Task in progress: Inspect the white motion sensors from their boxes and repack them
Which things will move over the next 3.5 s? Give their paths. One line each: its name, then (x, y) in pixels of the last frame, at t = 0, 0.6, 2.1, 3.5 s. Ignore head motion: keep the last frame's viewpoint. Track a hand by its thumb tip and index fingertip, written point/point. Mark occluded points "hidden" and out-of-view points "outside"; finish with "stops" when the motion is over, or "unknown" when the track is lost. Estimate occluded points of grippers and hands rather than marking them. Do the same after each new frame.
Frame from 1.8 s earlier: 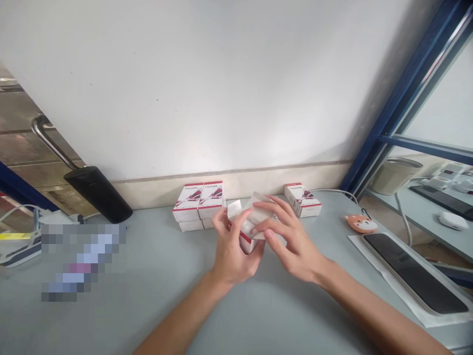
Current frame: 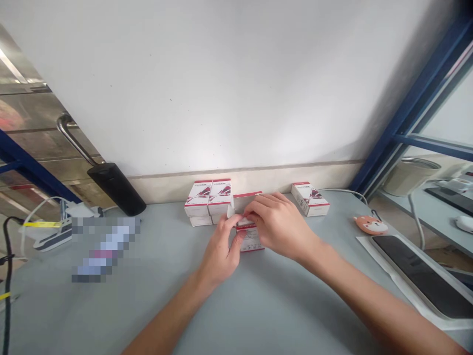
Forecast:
white mounting bracket: hidden (286, 214) (255, 224) hidden
left hand: (238, 233)/(242, 219) (240, 233)/(246, 215) (248, 238)/(247, 224) (229, 221)/(226, 213)
right hand: (257, 215)/(249, 223) (288, 215)/(284, 213) (274, 227)/(265, 220) (258, 250)/(260, 208)

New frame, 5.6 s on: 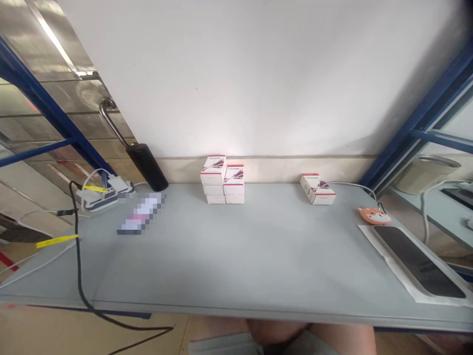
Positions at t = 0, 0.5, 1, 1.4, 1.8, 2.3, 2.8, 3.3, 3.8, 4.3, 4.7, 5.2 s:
white and red cardboard box: (318, 189) (318, 189) (318, 189) (308, 185) (305, 185) (305, 185) (281, 183) (268, 197) (281, 212) (274, 205) (263, 203) (273, 207)
white motion sensor: hidden hidden hidden hidden hidden hidden hidden hidden hidden hidden (263, 205) (274, 207)

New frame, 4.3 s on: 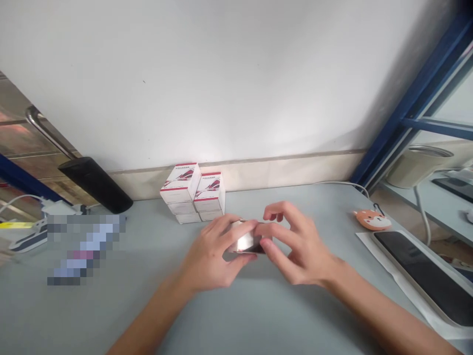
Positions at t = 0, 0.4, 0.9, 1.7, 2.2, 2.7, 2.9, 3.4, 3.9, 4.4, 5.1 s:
white and red cardboard box: (248, 240) (238, 233) (251, 235) (259, 205) (271, 201) (257, 200) stops
white motion sensor: hidden (240, 228) (255, 229) (302, 180) (314, 178) (256, 223) (259, 230) (242, 227) (250, 238) (257, 244) (255, 243)
clear plastic bag: hidden hidden (259, 226) (307, 178) (319, 177) (262, 213) (289, 190) (255, 190) stops
left hand: (250, 250)/(256, 225) (240, 244)/(238, 233) (251, 248)/(255, 240) (255, 204)/(265, 187) (263, 198)/(275, 192) (243, 224)/(255, 223) (248, 225)/(260, 225) (234, 219)/(251, 222) (239, 229)/(257, 233) (249, 232)/(267, 247) (245, 225)/(263, 237)
right hand: (269, 240)/(257, 238) (265, 231)/(260, 230) (263, 222)/(261, 226) (321, 175)/(323, 179) (335, 169)/(336, 176) (292, 189)/(294, 200) (331, 169)/(334, 175) (288, 179)/(295, 171) (263, 207)/(263, 221) (309, 171)/(308, 183) (324, 166)/(323, 176)

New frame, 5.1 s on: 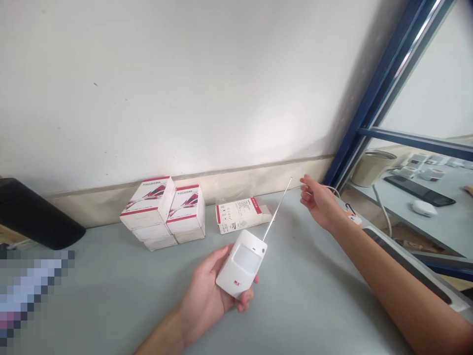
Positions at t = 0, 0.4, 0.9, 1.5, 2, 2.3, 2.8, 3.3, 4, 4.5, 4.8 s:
white motion sensor: (242, 264) (244, 264) (245, 268) (246, 269) (246, 269) (241, 264) (230, 256) (228, 257) (228, 253) (223, 246) (222, 248)
clear plastic bag: (239, 202) (239, 202) (239, 202) (239, 202) (239, 202) (239, 202) (239, 202) (239, 202) (244, 197) (265, 202) (262, 207)
left hand: (229, 246)/(250, 255) (234, 249)/(254, 261) (236, 251)/(257, 270) (234, 258)/(255, 262) (235, 256)/(250, 263) (231, 253)/(247, 257) (222, 246)/(243, 252) (220, 246)/(241, 250) (218, 249)/(231, 241) (211, 243)/(226, 236) (214, 244)/(231, 244)
right hand: (302, 173)/(303, 184) (294, 178)/(290, 184) (309, 172)/(306, 174) (309, 174)/(308, 178) (309, 171)/(315, 180) (290, 184)/(291, 193) (255, 228)/(250, 234) (255, 230)/(246, 230) (254, 186)/(256, 190) (281, 189)/(283, 196) (280, 191)/(281, 200)

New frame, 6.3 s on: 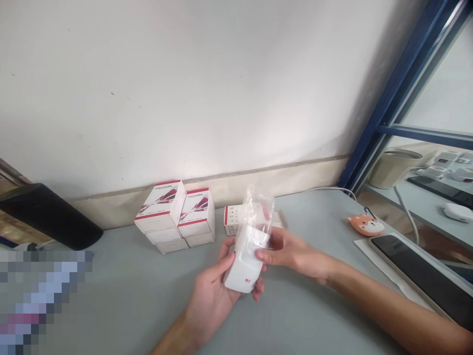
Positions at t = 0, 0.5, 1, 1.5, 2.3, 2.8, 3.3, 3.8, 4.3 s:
white motion sensor: (246, 259) (252, 240) (250, 246) (250, 247) (226, 240) (220, 238) (218, 237) (228, 245) (246, 242)
clear plastic bag: (256, 217) (250, 228) (249, 239) (250, 242) (235, 239) (228, 237) (227, 237) (236, 244) (246, 242)
left hand: (236, 249)/(250, 244) (250, 257)/(246, 235) (249, 262)/(236, 229) (259, 267)/(249, 240) (227, 240)/(227, 216) (224, 236)/(225, 217) (222, 235)/(221, 218) (230, 240)/(230, 221) (248, 261)/(226, 222)
right hand: (258, 255)/(244, 249) (256, 267)/(247, 244) (258, 283)/(245, 248) (255, 275)/(247, 256) (260, 242)/(262, 228) (251, 265)/(254, 255) (256, 258)/(262, 246) (252, 253)/(248, 231) (266, 231)/(270, 234)

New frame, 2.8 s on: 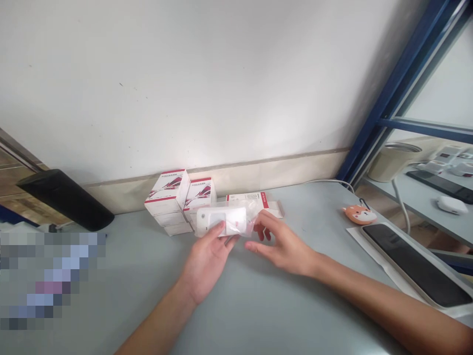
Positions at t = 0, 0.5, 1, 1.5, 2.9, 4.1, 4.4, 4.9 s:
white and red cardboard box: (250, 204) (250, 204) (250, 204) (250, 204) (250, 204) (265, 202) (264, 211) (248, 242)
white motion sensor: (221, 221) (220, 221) (229, 227) (245, 225) (245, 227) (284, 181) (278, 183) (248, 200)
clear plastic bag: (228, 220) (228, 220) (236, 226) (245, 225) (246, 225) (284, 179) (278, 180) (249, 196)
left hand: (225, 219)/(226, 203) (223, 218)/(223, 204) (230, 223)/(230, 207) (246, 242)/(227, 208) (225, 219)/(227, 249) (271, 205)/(267, 191) (268, 220)/(264, 197) (259, 231)/(236, 213)
right hand: (249, 245)/(251, 237) (254, 238)/(259, 228) (250, 234)/(247, 216) (264, 215)/(267, 219) (268, 212)/(263, 204) (281, 195)/(287, 190) (275, 197)/(286, 182) (265, 223)/(269, 220)

